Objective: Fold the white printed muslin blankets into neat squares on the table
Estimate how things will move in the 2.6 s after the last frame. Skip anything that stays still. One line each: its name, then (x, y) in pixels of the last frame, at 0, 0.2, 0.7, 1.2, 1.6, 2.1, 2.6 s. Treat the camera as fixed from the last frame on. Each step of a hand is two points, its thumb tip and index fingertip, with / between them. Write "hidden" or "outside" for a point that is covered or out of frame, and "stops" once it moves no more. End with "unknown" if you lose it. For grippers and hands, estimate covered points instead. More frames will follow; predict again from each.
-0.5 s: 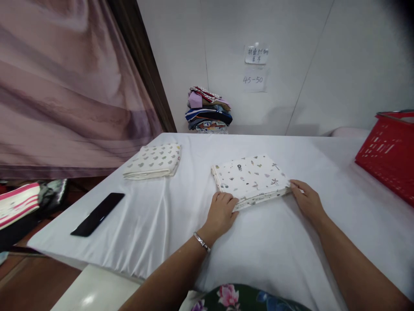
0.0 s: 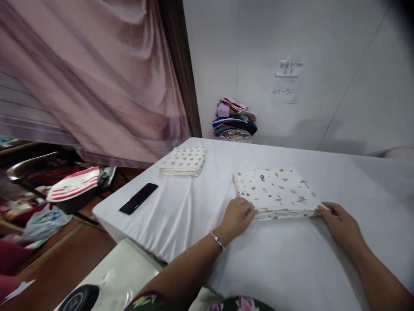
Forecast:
left hand: (255, 211)/(255, 212) (239, 188)/(241, 190) (241, 187)/(239, 190) (239, 175)/(237, 179) (233, 173)/(237, 172) (234, 174)/(239, 173) (235, 175)/(241, 173)
right hand: (320, 207)/(321, 204) (320, 205)/(321, 202) (317, 205)/(320, 201) (316, 206)/(319, 201) (316, 204)/(319, 201) (320, 202)/(321, 199) (299, 174)/(298, 177)

